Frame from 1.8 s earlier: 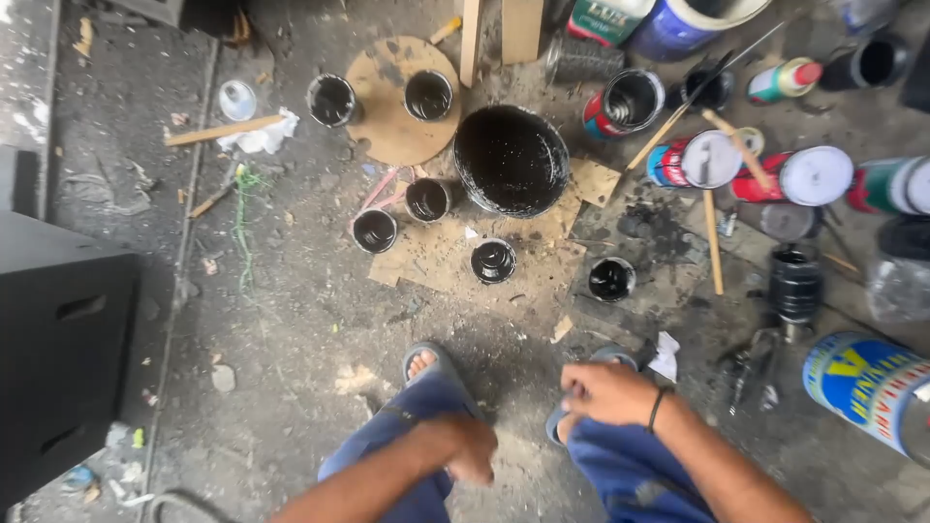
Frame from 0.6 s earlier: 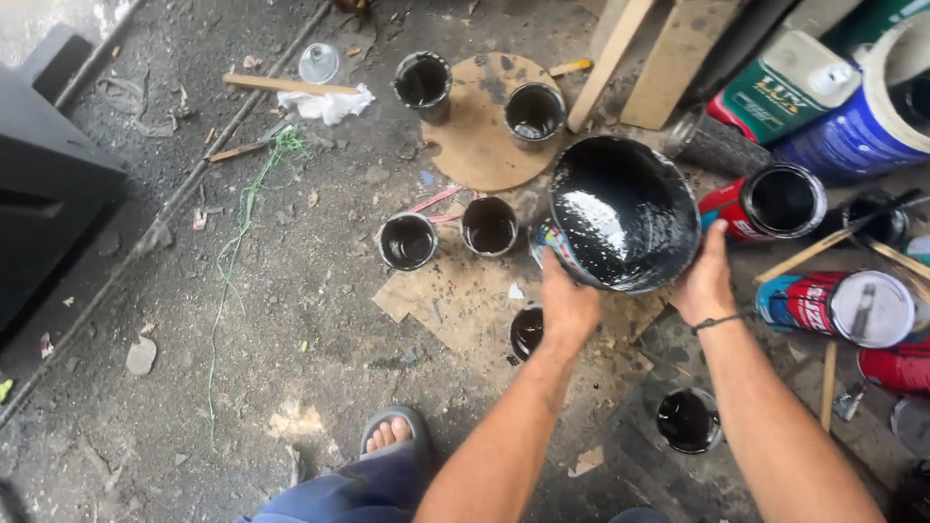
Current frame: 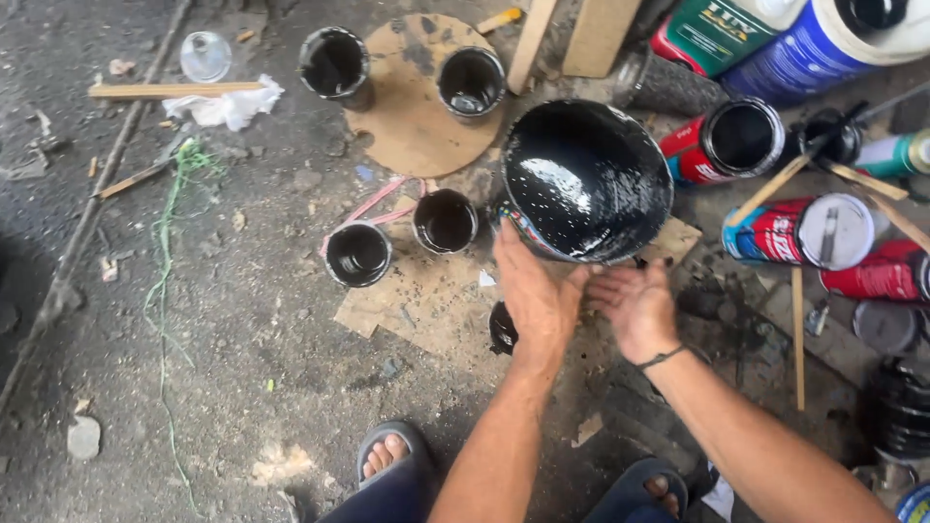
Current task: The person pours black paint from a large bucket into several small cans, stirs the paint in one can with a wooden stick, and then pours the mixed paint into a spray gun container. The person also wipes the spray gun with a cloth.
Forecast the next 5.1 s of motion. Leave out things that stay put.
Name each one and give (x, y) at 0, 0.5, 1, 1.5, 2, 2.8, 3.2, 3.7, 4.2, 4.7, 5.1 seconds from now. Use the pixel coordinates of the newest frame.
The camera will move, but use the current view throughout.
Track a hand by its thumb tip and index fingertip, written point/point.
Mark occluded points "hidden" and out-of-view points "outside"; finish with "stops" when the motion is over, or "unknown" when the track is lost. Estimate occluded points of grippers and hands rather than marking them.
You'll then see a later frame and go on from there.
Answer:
large paint bucket with colorful label: (584, 183) (565, 150) (575, 141) (630, 166) (604, 210) (587, 205) (592, 200) (602, 196) (600, 193) (598, 196) (583, 199)
left hand: (589, 270)/(506, 219) (581, 233)/(580, 223) (607, 206)/(612, 203) (673, 246)/(656, 250) (646, 334)/(653, 312) (579, 358)/(581, 318) (576, 367)/(577, 321) (579, 369)/(579, 321) (575, 357)/(572, 312) (572, 348)/(567, 307) (591, 341)/(606, 314)
right hand: (662, 258)/(604, 267) (599, 253)/(571, 251) (607, 231)/(590, 226) (727, 256)/(701, 236) (732, 258)/(745, 263) (752, 205)/(772, 228) (773, 192)/(786, 218) (790, 195)/(802, 206) (781, 195)/(799, 198) (772, 195)/(806, 212) (730, 231)/(735, 232)

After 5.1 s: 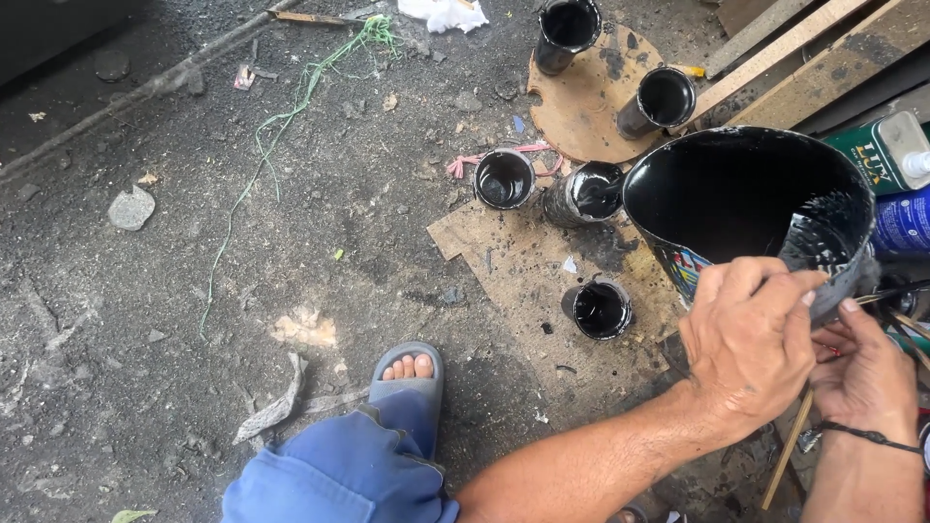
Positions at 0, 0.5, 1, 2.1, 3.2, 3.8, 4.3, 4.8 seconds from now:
large paint bucket with colorful label: (748, 218) (769, 220) (746, 231) (740, 213) (729, 236) stops
left hand: (795, 292)/(816, 278) (814, 292)/(810, 309) (826, 315)/(829, 307) (764, 295)/(775, 279) unknown
right hand: (839, 302)/(839, 306) (814, 292)/(805, 300) (706, 279)/(696, 288) (783, 315)/(768, 313) unknown

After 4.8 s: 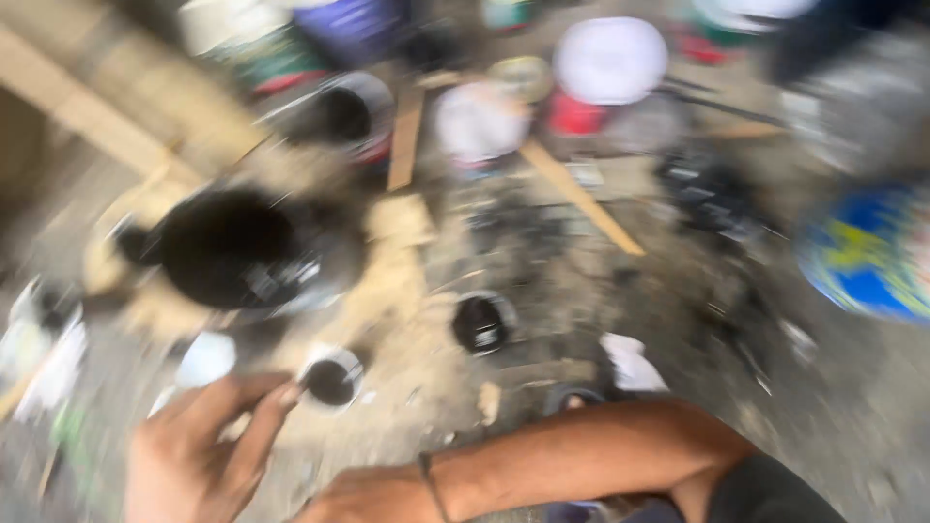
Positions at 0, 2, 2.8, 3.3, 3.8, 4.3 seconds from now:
paint-stained plastic cup: (331, 378) (331, 378) (331, 378) (331, 378) (330, 373) (282, 419)
metal spray gun with black bottle hopper: (722, 225) (338, 288) outside (148, 520) (165, 510) (170, 515)
left hand: (288, 396)/(287, 390) outside outside outside outside (262, 515)/(259, 490)
right hand: outside (429, 469)/(416, 433) outside (420, 433)/(425, 406) (359, 385)/(346, 343) (313, 421)/(280, 388)

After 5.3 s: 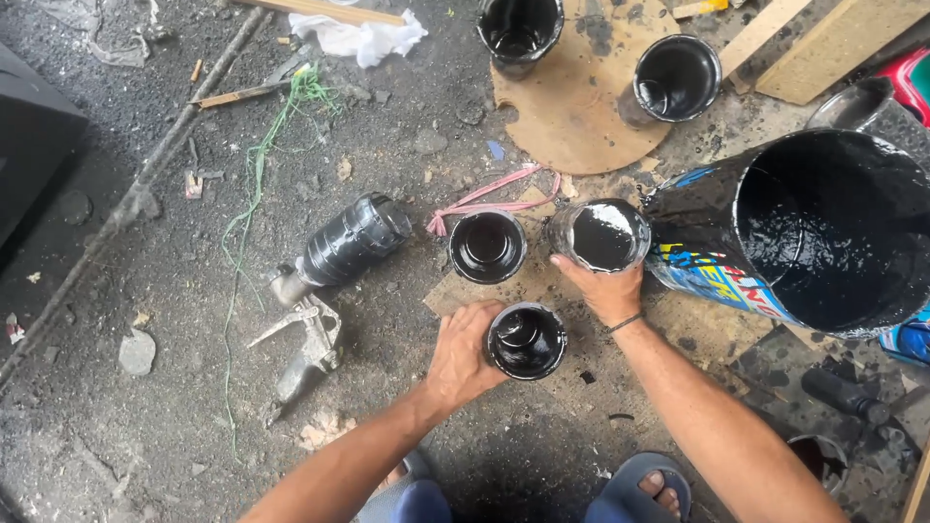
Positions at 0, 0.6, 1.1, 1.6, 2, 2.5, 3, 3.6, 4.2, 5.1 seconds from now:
tall paint-stained plastic cup: (602, 235) (605, 234) (605, 234) (605, 234) (605, 234) (600, 236) (600, 244) (610, 238) (605, 262) (621, 409)
paint-stained plastic cup: (525, 341) (492, 342) (500, 338) (498, 348) (498, 348) (498, 348) (498, 348) (489, 338) (491, 337) (525, 366)
left hand: (526, 368)/(509, 315) (499, 372)/(478, 313) (500, 372)/(481, 307) (449, 340)/(452, 319) (597, 289)/(588, 286) (608, 289)/(597, 282) (597, 283)/(589, 265) (472, 377)/(457, 311) (489, 364)/(479, 305) (520, 405)/(503, 336)
right hand: (554, 264)/(614, 226) (595, 343)/(634, 290) outside/(656, 479) outside (582, 319)/(603, 284) (576, 284)/(623, 252) (558, 267)/(630, 232) (556, 265)/(620, 233) (566, 287)/(621, 248) (616, 437)/(635, 372)

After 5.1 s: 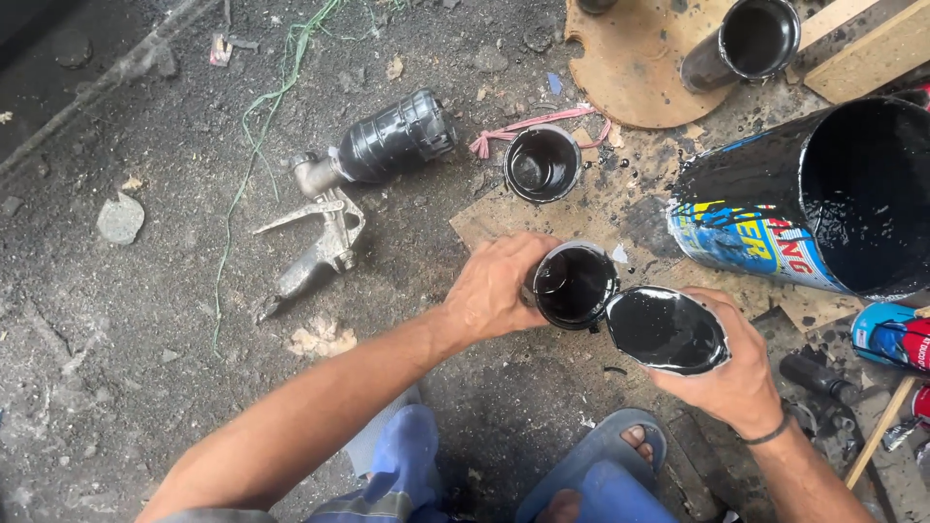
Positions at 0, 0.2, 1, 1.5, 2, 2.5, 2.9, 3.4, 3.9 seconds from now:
tall paint-stained plastic cup: (667, 331) (663, 337) (693, 343) (693, 341) (726, 352) (703, 348) (679, 233) (657, 190) (664, 189)
paint-stained plastic cup: (571, 285) (578, 291) (578, 292) (582, 289) (578, 288) (570, 281) (551, 271) (571, 280) (585, 274)
left hand: (567, 317)/(559, 250) (572, 322)/(567, 252) (570, 323)/(566, 253) (574, 320)/(568, 250) (564, 320)/(567, 250) (570, 311)/(563, 249) (557, 298)/(556, 237) (568, 302)/(571, 247) (579, 297)/(584, 243)
right hand: (647, 365)/(686, 300) (657, 380)/(698, 309) (713, 404)/(742, 319) (713, 404)/(733, 319) (700, 413)/(718, 312) (740, 360)/(693, 294) (612, 259)/(669, 210) (598, 218)/(663, 186) (646, 280)/(677, 232)

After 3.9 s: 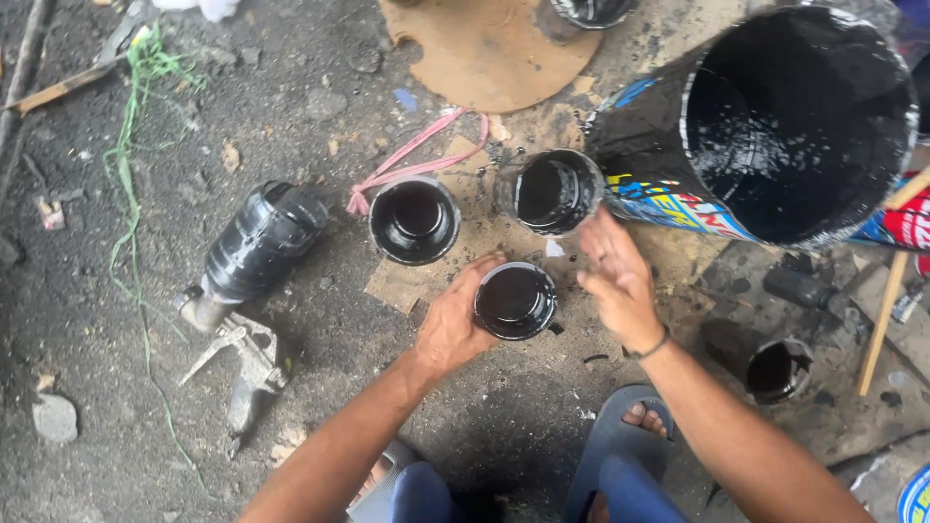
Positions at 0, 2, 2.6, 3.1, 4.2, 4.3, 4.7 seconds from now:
paint-stained plastic cup: (513, 301) (532, 299) stops
small dark bottle: (799, 286) (821, 288) (772, 288) (771, 277) (796, 284) stops
small metal prying tool: hidden hidden (820, 289) (824, 281) outside stops
left hand: (516, 326)/(502, 264) (582, 468)/(602, 452) (774, 307)/(767, 280) (784, 294)/(790, 264) (802, 295)/(787, 259) (795, 291)/(789, 259) (782, 300)/(790, 272)
right hand: (583, 273)/(596, 213) (841, 309)/(867, 304) (818, 301)/(839, 298) (827, 289)/(841, 292) outside outside outside

